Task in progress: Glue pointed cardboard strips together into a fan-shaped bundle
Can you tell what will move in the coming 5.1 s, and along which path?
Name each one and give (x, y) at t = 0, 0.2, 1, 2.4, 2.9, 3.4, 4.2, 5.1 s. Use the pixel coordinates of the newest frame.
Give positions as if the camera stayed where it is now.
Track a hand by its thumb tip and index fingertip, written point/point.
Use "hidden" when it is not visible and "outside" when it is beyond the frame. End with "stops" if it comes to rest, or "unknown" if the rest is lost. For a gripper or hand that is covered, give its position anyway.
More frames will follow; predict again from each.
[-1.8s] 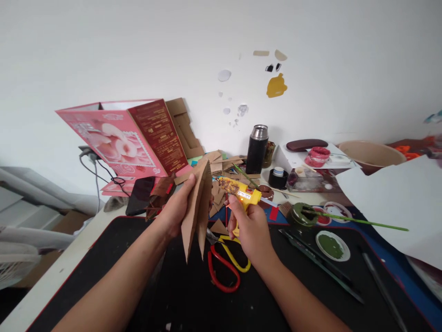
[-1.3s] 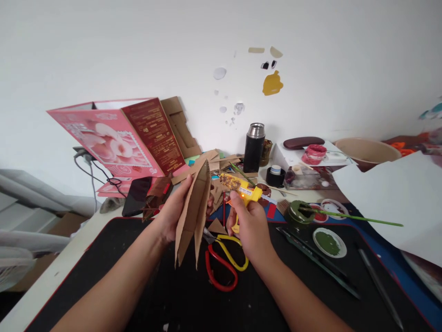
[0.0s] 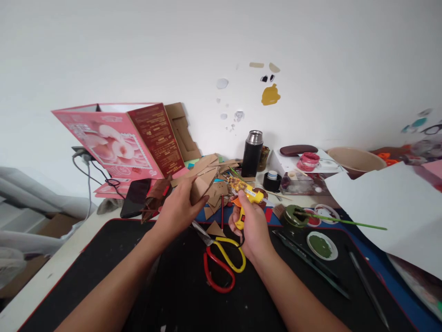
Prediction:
yellow hot glue gun: (247, 194) (248, 193) (244, 193) (238, 195) stops
bundle of pointed cardboard strips: (198, 187) (199, 186) (191, 187) (189, 189) stops
left hand: (207, 195)/(200, 176) (209, 195)/(200, 176) (199, 190)/(195, 173) (199, 188)/(196, 177) (200, 188)/(198, 180) stops
right hand: (240, 187)/(233, 205) (240, 186)/(233, 203) (231, 190)/(230, 212) (226, 193)/(226, 214) (225, 194)/(225, 215) (222, 197)/(222, 216) (221, 196)/(224, 220) (224, 194)/(226, 216)

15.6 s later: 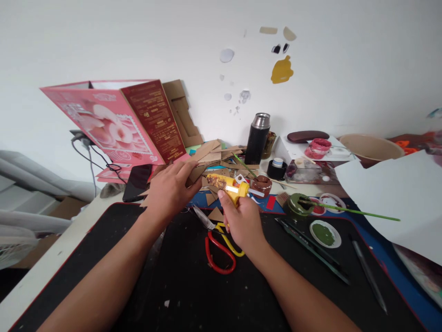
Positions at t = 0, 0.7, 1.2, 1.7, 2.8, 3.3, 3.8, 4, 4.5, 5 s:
yellow hot glue gun: (232, 188) (231, 188) (228, 189) (227, 190) (223, 192) stops
right hand: (220, 189)/(226, 215) (219, 190)/(224, 215) (216, 191)/(223, 218) (215, 192)/(224, 221) stops

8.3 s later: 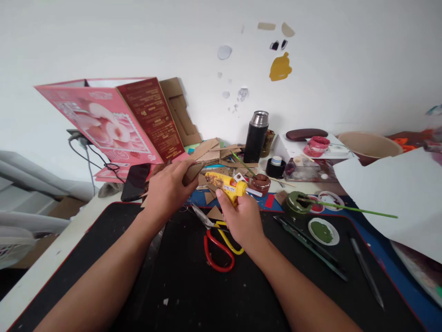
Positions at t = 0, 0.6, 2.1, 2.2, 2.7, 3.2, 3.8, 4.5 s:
yellow hot glue gun: (230, 186) (227, 187) (228, 186) (228, 187) (229, 187) (226, 188) (228, 186) (241, 181)
right hand: (218, 189)/(227, 214) (216, 191)/(226, 213) (217, 191)/(229, 212) (217, 191)/(229, 212) (217, 190)/(228, 213) (216, 192)/(227, 214) (216, 190)/(224, 213) (225, 181)/(228, 201)

